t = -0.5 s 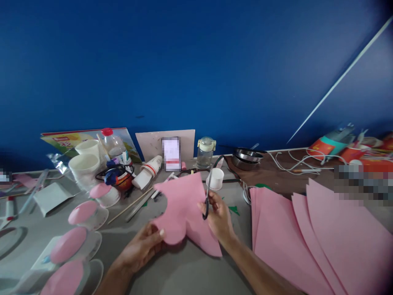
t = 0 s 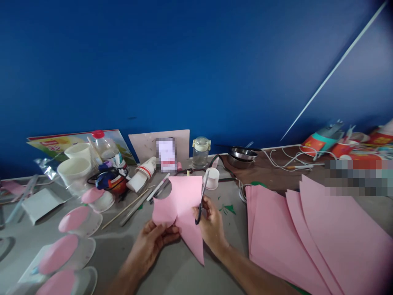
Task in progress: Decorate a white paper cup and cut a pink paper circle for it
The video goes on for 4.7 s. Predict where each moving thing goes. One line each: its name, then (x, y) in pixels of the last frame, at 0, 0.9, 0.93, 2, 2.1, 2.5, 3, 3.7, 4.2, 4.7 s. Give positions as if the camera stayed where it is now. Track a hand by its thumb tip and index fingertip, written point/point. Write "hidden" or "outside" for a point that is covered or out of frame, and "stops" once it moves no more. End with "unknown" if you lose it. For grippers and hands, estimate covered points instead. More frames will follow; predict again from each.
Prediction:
black-handled scissors: (201, 202) (183, 226) (184, 222) (182, 236) (180, 235) (178, 234) stops
pink paper sheet: (184, 206) (163, 199) (162, 195) (164, 200) (164, 199) (166, 203) (168, 196) (171, 196) stops
pink paper circle: (165, 213) (150, 213) (150, 213) (150, 215) (151, 214) (152, 216) (155, 218) stops
left hand: (170, 223)/(171, 222) (156, 212)/(155, 212) (156, 212)/(155, 212) (154, 214)/(152, 215) (155, 215)/(154, 214) (159, 214)/(160, 211) (161, 217)/(162, 215) stops
right hand: (194, 207)/(195, 199) (180, 233)/(177, 227) (181, 231)/(178, 226) (181, 246)/(185, 253) (180, 247)/(184, 251) (174, 246)/(179, 247) (171, 246)/(177, 244) (170, 237)/(175, 241) (171, 242)/(173, 241) (173, 240)/(176, 243)

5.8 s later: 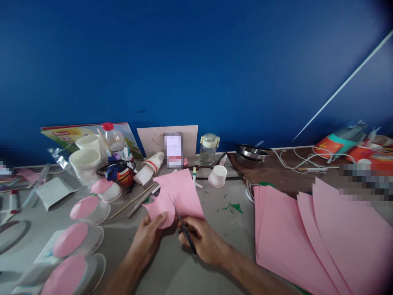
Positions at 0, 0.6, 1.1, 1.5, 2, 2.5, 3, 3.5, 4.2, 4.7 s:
pink paper sheet: (179, 193) (178, 193) (179, 191) (181, 192) (181, 191) (180, 190) (184, 192) (182, 191) (184, 196) (187, 196)
left hand: (168, 212)/(170, 211) (167, 211)/(168, 210) (166, 210)/(167, 210) (164, 209)/(166, 213) (165, 209)/(166, 213) (166, 208)/(163, 211) (168, 210)/(165, 215) (168, 209)/(165, 218) (169, 210)/(164, 223) (170, 212)/(165, 226)

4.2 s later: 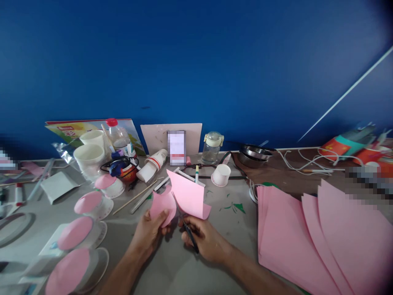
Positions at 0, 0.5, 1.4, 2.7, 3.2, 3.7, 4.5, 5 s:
pink paper sheet: (187, 194) (190, 194) (190, 194) (187, 202) (187, 204) (188, 204) (190, 199) (192, 201)

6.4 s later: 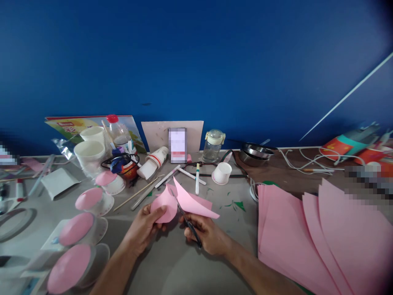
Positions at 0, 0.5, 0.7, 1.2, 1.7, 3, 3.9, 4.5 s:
black-handled scissors: (186, 220) (186, 220) (185, 218) (206, 203) (206, 201) (185, 223) stops
pink paper sheet: (193, 202) (192, 202) (192, 202) (205, 180) (185, 191) (189, 196) stops
pink paper circle: (164, 207) (162, 208) (162, 208) (167, 210) (173, 221) (162, 204) stops
left hand: (169, 206)/(163, 217) (168, 206)/(161, 215) (168, 205)/(160, 215) (172, 207)/(171, 217) (180, 217)/(178, 222) (175, 207)/(173, 217) stops
right hand: (183, 227)/(183, 228) (181, 228)/(181, 227) (182, 227)/(181, 226) (220, 199)/(192, 204) (204, 206)/(195, 197) (182, 235)/(178, 224) (177, 235)/(175, 226) (178, 233)/(176, 226)

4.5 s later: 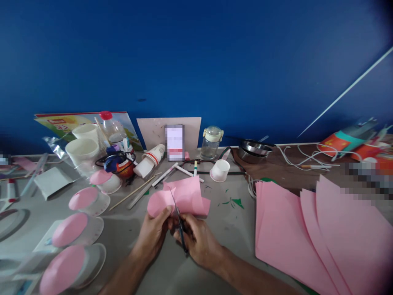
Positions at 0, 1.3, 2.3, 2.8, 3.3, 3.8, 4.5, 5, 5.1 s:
pink paper circle: (160, 204) (156, 203) (149, 203) (159, 205) (161, 206) (160, 206) (157, 207) (158, 204) (160, 204)
left hand: (174, 205)/(170, 214) (167, 205)/(162, 219) (158, 207)/(154, 212) (170, 208)/(165, 220) (172, 209)/(168, 220) (170, 210)/(167, 220) (168, 212)/(161, 221) (170, 204)/(166, 219) (171, 205)/(167, 220)
right hand: (175, 232)/(173, 225) (179, 233)/(176, 229) (178, 236)/(182, 236) (173, 236)/(176, 229) (174, 231)/(180, 232) (175, 231)/(180, 232) (175, 231)/(179, 233) stops

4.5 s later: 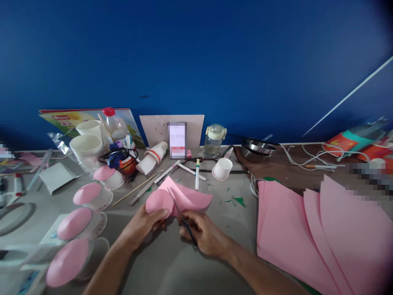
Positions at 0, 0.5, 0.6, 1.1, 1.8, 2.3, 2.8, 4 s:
black-handled scissors: (184, 220) (184, 221) (184, 220) (183, 218) (184, 219) (183, 223) (182, 223) (191, 200)
pink paper sheet: (189, 197) (188, 195) (189, 195) (189, 196) (188, 196) (188, 196) (188, 196) (199, 182)
left hand: (170, 209)/(163, 218) (172, 201)/(168, 216) (173, 202)/(169, 217) (175, 202)/(170, 218) (172, 200)/(167, 213) (172, 200)/(168, 212) (172, 200)/(168, 207) (167, 203)/(170, 209)
right hand: (177, 228)/(181, 230) (176, 231)/(180, 227) (176, 230)/(179, 228) (177, 226)/(179, 227) (175, 230)/(181, 228) (178, 231)/(177, 228) (175, 231)/(178, 228) (193, 213)/(194, 197)

